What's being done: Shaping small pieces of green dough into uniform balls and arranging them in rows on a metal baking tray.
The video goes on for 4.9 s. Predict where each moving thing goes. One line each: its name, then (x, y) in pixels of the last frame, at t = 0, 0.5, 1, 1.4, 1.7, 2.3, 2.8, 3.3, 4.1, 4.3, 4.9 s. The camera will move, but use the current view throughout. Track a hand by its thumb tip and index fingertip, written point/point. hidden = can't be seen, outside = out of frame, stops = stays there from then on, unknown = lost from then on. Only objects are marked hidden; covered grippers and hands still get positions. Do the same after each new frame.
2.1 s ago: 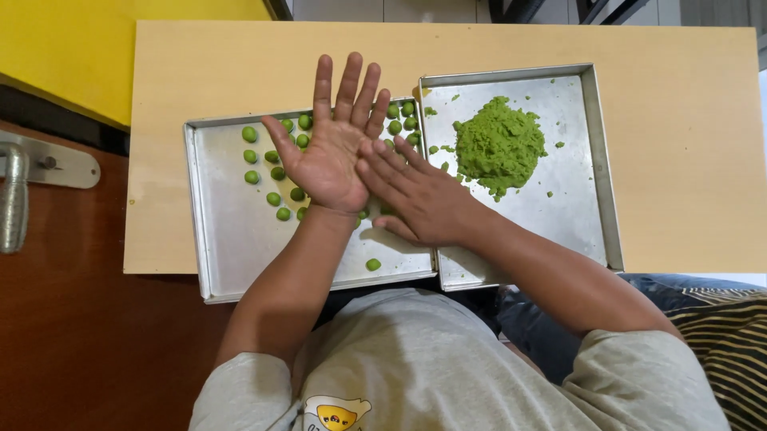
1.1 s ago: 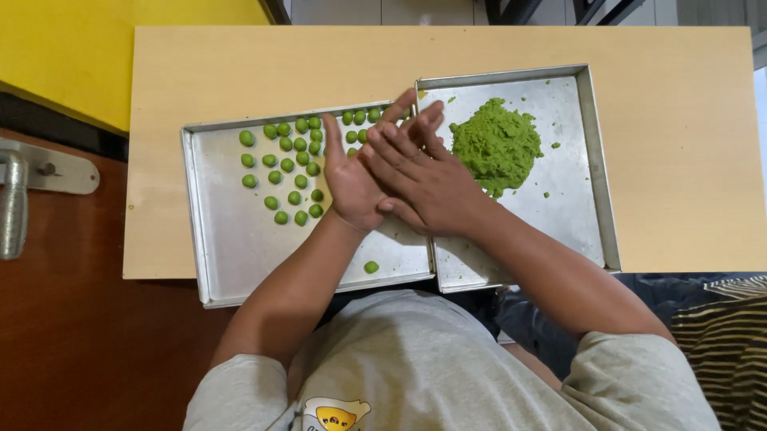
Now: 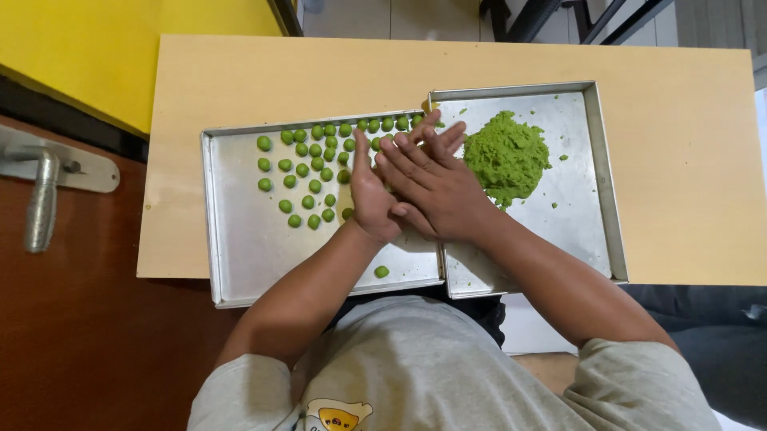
left hand: (327, 122)/(408, 88) (337, 128)/(414, 98) (362, 123)/(436, 105) (315, 119)/(381, 85) (368, 124)/(442, 113) (312, 121)/(380, 92) (324, 125)/(391, 96) (334, 127)/(417, 98) (303, 122)/(383, 77) (299, 122)/(377, 76) (309, 120)/(390, 79)
right hand: (391, 208)/(374, 161) (384, 213)/(363, 163) (379, 236)/(353, 195) (391, 246)/(359, 212) (386, 219)/(366, 168) (388, 239)/(365, 201) (384, 240)/(360, 208) (378, 234)/(357, 183) (386, 207)/(373, 152) (383, 212)/(371, 155) (383, 234)/(360, 192)

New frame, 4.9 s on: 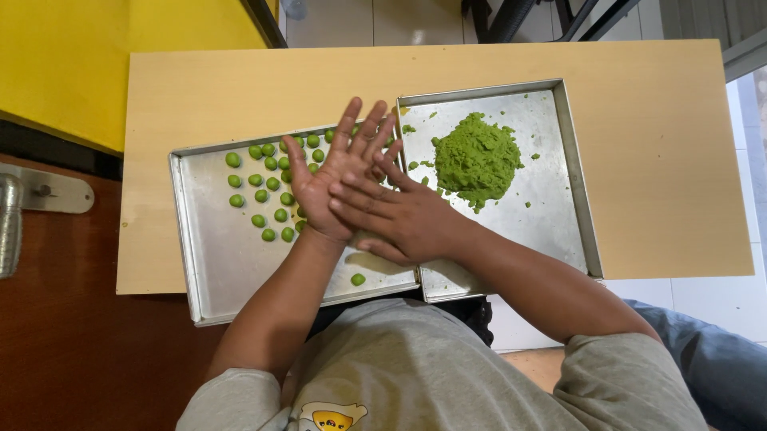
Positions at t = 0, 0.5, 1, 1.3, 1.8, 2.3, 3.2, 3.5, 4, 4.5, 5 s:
left hand: (278, 141)/(356, 97) (286, 142)/(356, 102) (298, 144)/(364, 106) (273, 146)/(342, 98) (306, 148)/(384, 113) (316, 145)/(388, 114) (282, 144)/(344, 100) (278, 150)/(355, 105) (259, 147)/(325, 97) (245, 149)/(306, 94) (253, 149)/(321, 99)
right hand: (355, 249)/(329, 208) (352, 265)/(320, 228) (352, 265)/(323, 233) (367, 232)/(347, 203) (371, 216)/(350, 172) (361, 233)/(335, 194) (354, 257)/(325, 234) (358, 225)/(338, 189) (354, 238)/(332, 218) (357, 224)/(339, 203) (361, 221)/(341, 203)

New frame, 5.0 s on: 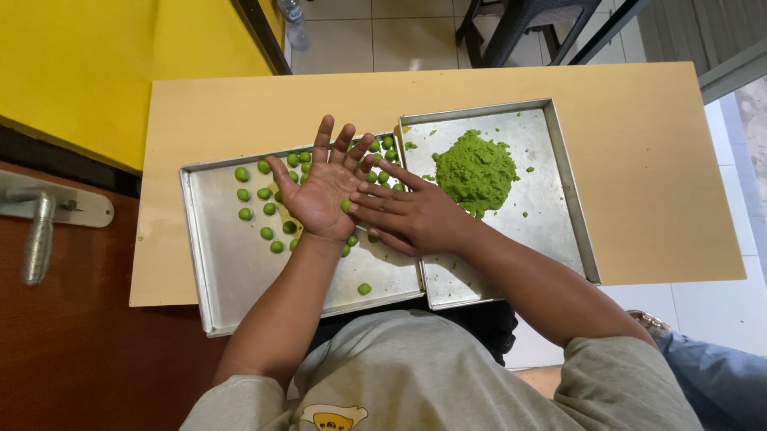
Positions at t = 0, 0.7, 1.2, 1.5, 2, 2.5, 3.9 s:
left hand: (266, 165)/(329, 118) (265, 162)/(328, 118) (275, 158)/(344, 117) (289, 152)/(376, 122) (258, 145)/(343, 108) (278, 144)/(364, 116) (351, 142)/(392, 134)
right hand: (368, 230)/(348, 213) (366, 225)/(347, 196) (364, 225)/(346, 184) (362, 230)/(345, 186) (381, 195)/(371, 161) (437, 183)/(433, 156) (425, 185)/(425, 180)

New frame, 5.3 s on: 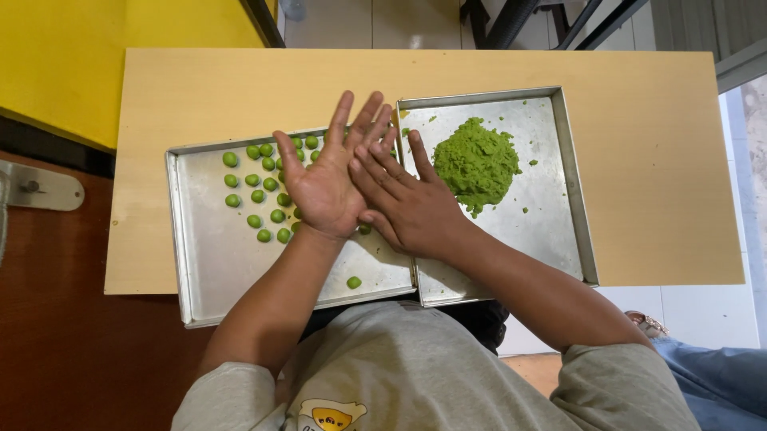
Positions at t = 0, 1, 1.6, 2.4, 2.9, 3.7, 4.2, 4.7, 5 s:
left hand: (269, 137)/(349, 89) (283, 134)/(353, 94) (309, 135)/(376, 108) (316, 137)/(388, 110) (292, 131)/(353, 93) (283, 137)/(350, 94) (314, 136)/(385, 105) (296, 138)/(364, 103) (291, 139)/(362, 102)
right hand: (359, 212)/(347, 164) (356, 220)/(345, 164) (356, 223)/(344, 165) (361, 229)/(341, 172) (351, 269)/(323, 220) (351, 255)/(330, 199) (353, 243)/(333, 188) (352, 258)/(327, 214) (353, 250)/(327, 206)

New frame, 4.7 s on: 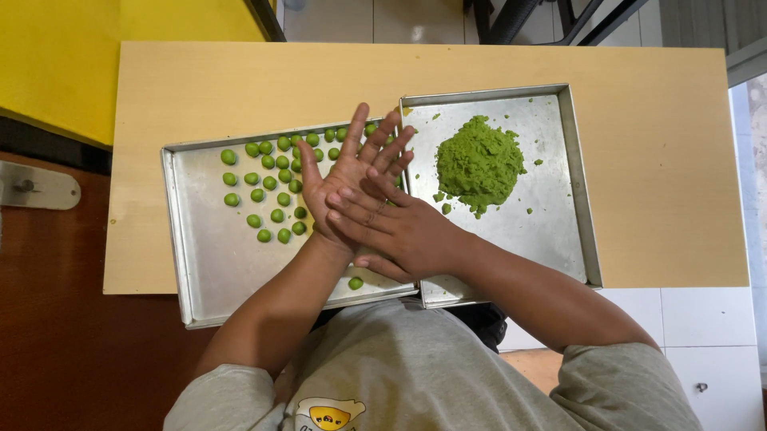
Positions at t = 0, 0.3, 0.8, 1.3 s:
left hand: (298, 140)/(366, 105) (292, 142)/(365, 103) (282, 143)/(353, 99) (278, 144)/(346, 99)
right hand: (354, 262)/(329, 218) (356, 255)/(329, 211) (359, 241)/(336, 192) (354, 246)/(333, 212)

